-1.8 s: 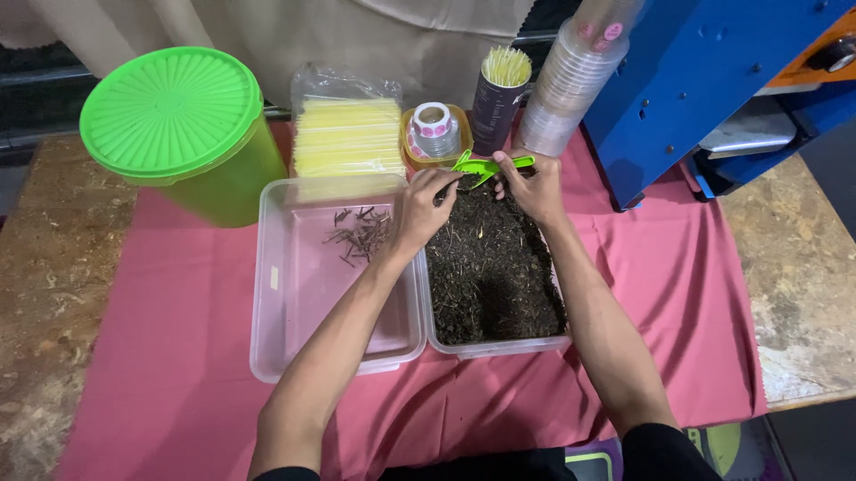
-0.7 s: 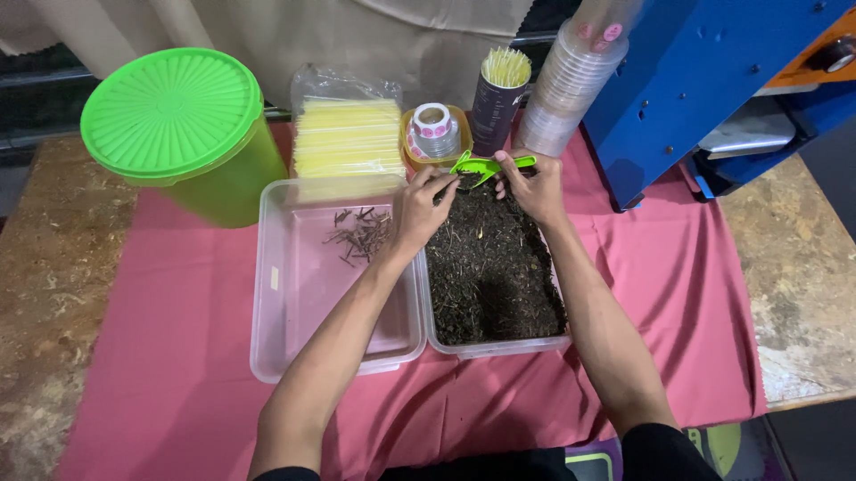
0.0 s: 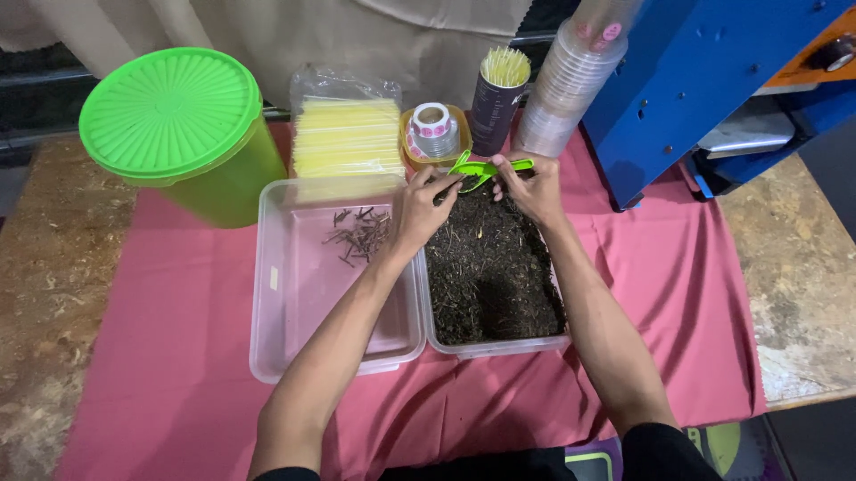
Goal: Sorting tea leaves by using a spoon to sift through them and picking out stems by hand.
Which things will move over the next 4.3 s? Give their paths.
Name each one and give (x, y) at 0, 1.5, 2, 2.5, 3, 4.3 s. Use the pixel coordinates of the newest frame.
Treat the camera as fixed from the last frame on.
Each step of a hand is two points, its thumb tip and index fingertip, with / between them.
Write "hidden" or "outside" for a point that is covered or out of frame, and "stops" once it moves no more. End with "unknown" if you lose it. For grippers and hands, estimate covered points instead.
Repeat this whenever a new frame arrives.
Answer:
right hand: (497, 152)/(495, 165) (496, 156)/(495, 164) (499, 150)/(497, 158) (496, 154)/(493, 157) (481, 169)/(486, 177) (497, 157)/(504, 177)

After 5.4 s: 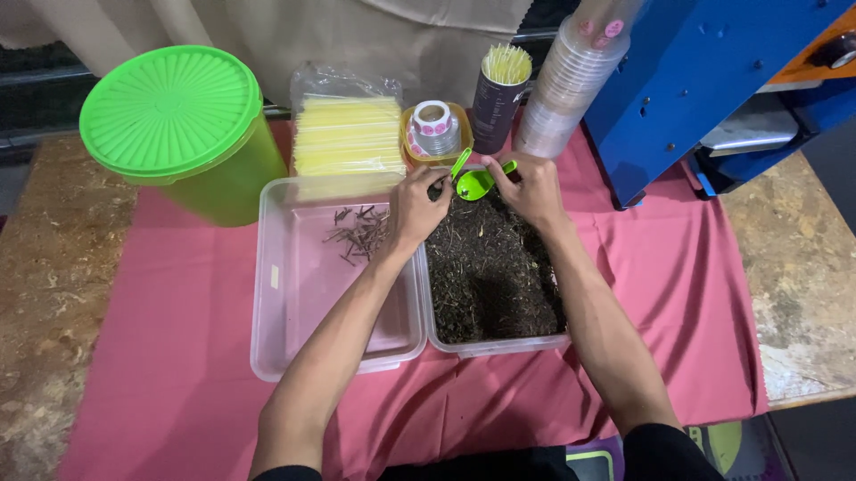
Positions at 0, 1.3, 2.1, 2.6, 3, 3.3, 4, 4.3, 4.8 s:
green plastic soup spoon: (483, 179) (480, 171) (479, 171) (480, 174) (498, 172) (525, 179) (506, 203) (509, 179) (513, 165)
left hand: (449, 180)/(452, 175) (456, 188)/(459, 182) (400, 188)/(405, 181) (362, 229)/(365, 222) (389, 210)/(390, 203) (427, 204)/(428, 199) (449, 207)/(452, 206) (448, 194)/(449, 188) (447, 189)/(453, 187)
right hand: (487, 164)/(498, 176) (484, 159)/(489, 168) (488, 152)/(497, 170) (490, 153)/(502, 176) (507, 143)/(523, 170) (520, 141)/(538, 162) (496, 169)/(519, 196) (506, 151)/(527, 176) (511, 144)/(525, 160)

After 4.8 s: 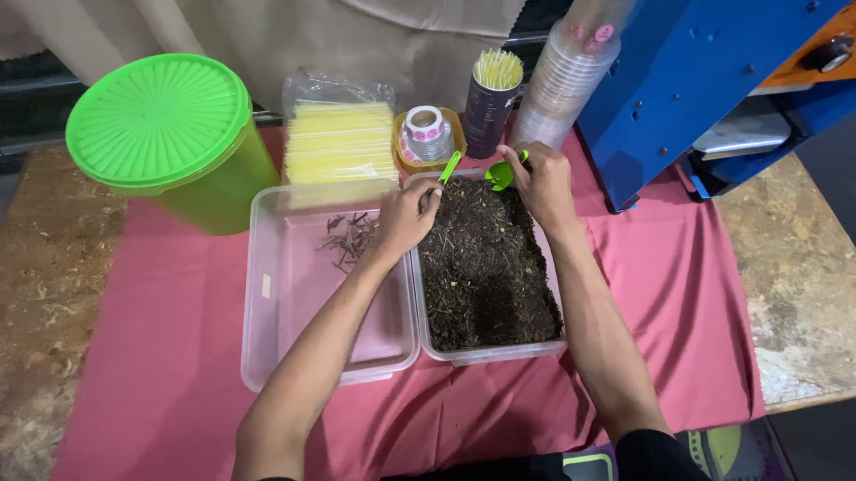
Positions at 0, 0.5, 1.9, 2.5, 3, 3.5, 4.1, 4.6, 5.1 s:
green plastic soup spoon: (504, 171) (504, 174) (489, 186) (499, 176) (505, 176) (510, 175) (503, 175) (498, 177) (505, 182)
right hand: (501, 150)/(516, 165) (503, 149)/(517, 167) (485, 164)/(497, 184) (499, 155)/(512, 169) (502, 153)/(517, 166) (505, 152)/(521, 167) (501, 153)/(514, 166) (502, 157)/(510, 162) (505, 152)/(521, 169)

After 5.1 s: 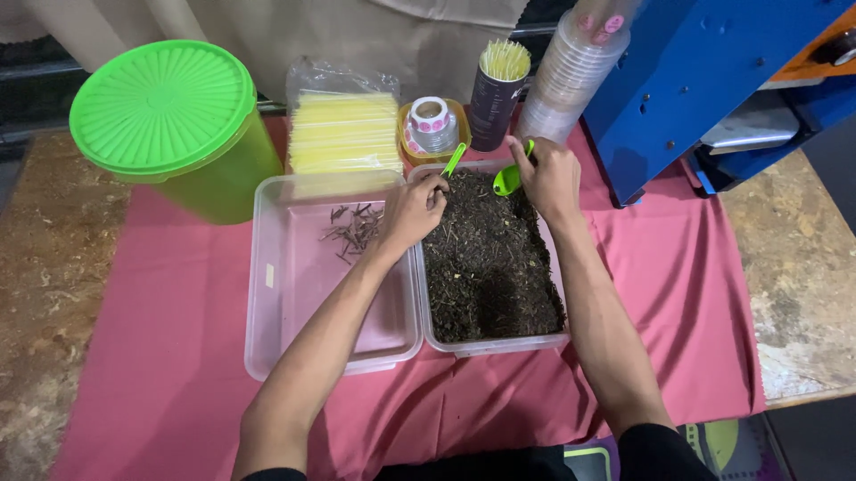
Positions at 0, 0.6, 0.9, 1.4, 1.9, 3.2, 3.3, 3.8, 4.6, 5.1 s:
green plastic soup spoon: (511, 175) (505, 177) (507, 176) (503, 180) (496, 178) (492, 180) (492, 180) (497, 177) (517, 195) (471, 200)
left hand: (444, 193)/(449, 190) (443, 194)/(449, 193) (443, 196)/(449, 195) (444, 194)/(450, 191) (457, 201)/(465, 192) (457, 209)/(463, 207) (455, 206)/(460, 204) (458, 203)/(459, 203) (438, 192)/(449, 165) (431, 185)/(442, 162)
right hand: (511, 145)/(528, 162) (510, 147)/(530, 172) (511, 145)/(526, 169) (512, 143)/(516, 166) (508, 145)/(512, 168) (498, 147)/(509, 174) (498, 147)/(509, 175) (502, 145)/(512, 170) (505, 149)/(526, 178) (469, 180)/(475, 188)

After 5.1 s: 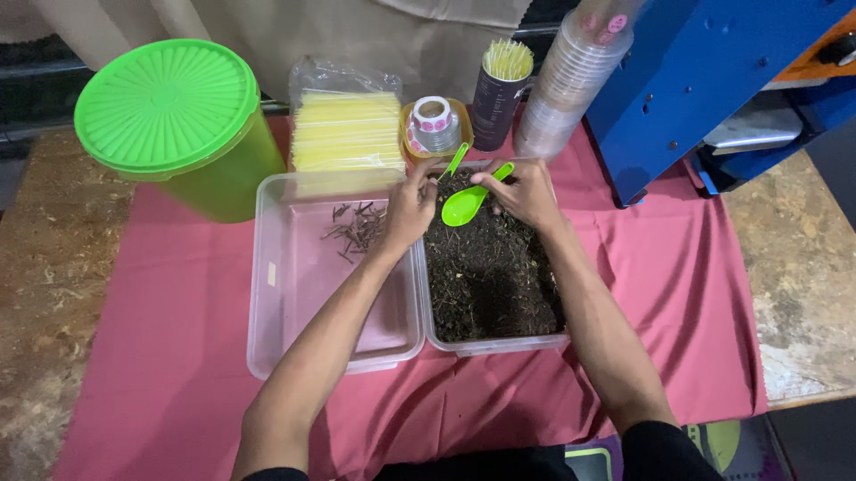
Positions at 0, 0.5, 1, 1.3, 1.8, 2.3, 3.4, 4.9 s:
green plastic soup spoon: (473, 198) (466, 214) (462, 234) (467, 222) (494, 173) (495, 165) (463, 194) (483, 166)
left hand: (433, 183)/(444, 160) (435, 185)/(445, 171) (436, 184)/(448, 173) (439, 184)/(449, 173) (444, 186)/(454, 178) (447, 186)/(453, 182) (436, 180)/(451, 170) (428, 184)/(438, 171)
right hand: (472, 178)/(478, 185) (458, 206)/(469, 209) (451, 224)/(462, 229) (458, 200)/(470, 213) (507, 142)/(507, 162) (497, 152)/(505, 157) (460, 184)/(467, 183) (492, 158)/(488, 156)

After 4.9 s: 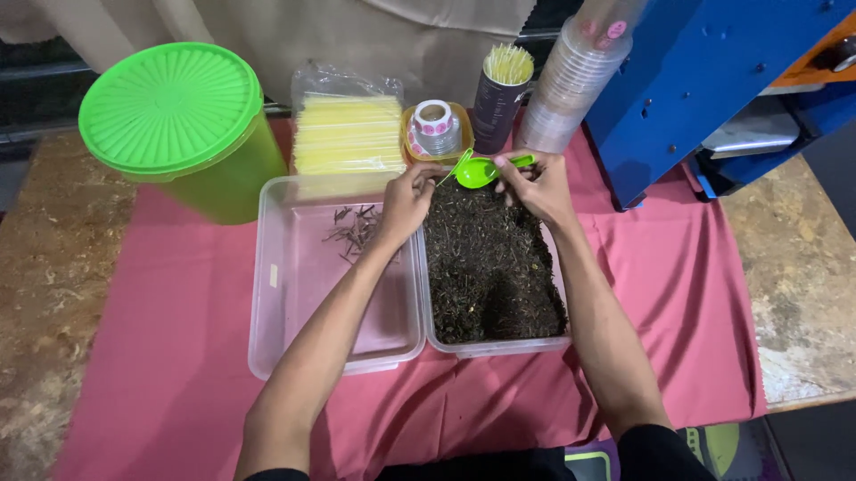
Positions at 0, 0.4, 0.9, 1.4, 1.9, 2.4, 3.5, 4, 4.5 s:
green plastic soup spoon: (487, 170) (497, 178) (458, 250) (474, 198) (494, 173) (500, 169) (486, 181) (463, 178) (473, 201)
left hand: (431, 188)/(441, 175) (436, 181)/(446, 176) (423, 187)/(416, 186) (422, 190)/(412, 190) (419, 182)/(412, 182) (417, 184)/(410, 188) (446, 177)/(447, 174) (431, 165)/(435, 161) (437, 169)/(440, 167)
right hand: (496, 162)/(491, 161) (497, 163)/(503, 173) (445, 233)/(452, 247) (469, 168)/(473, 190) (494, 136)/(494, 158) (503, 140)/(505, 155) (493, 187)/(487, 187) (469, 184)/(456, 178) (479, 213)/(466, 208)

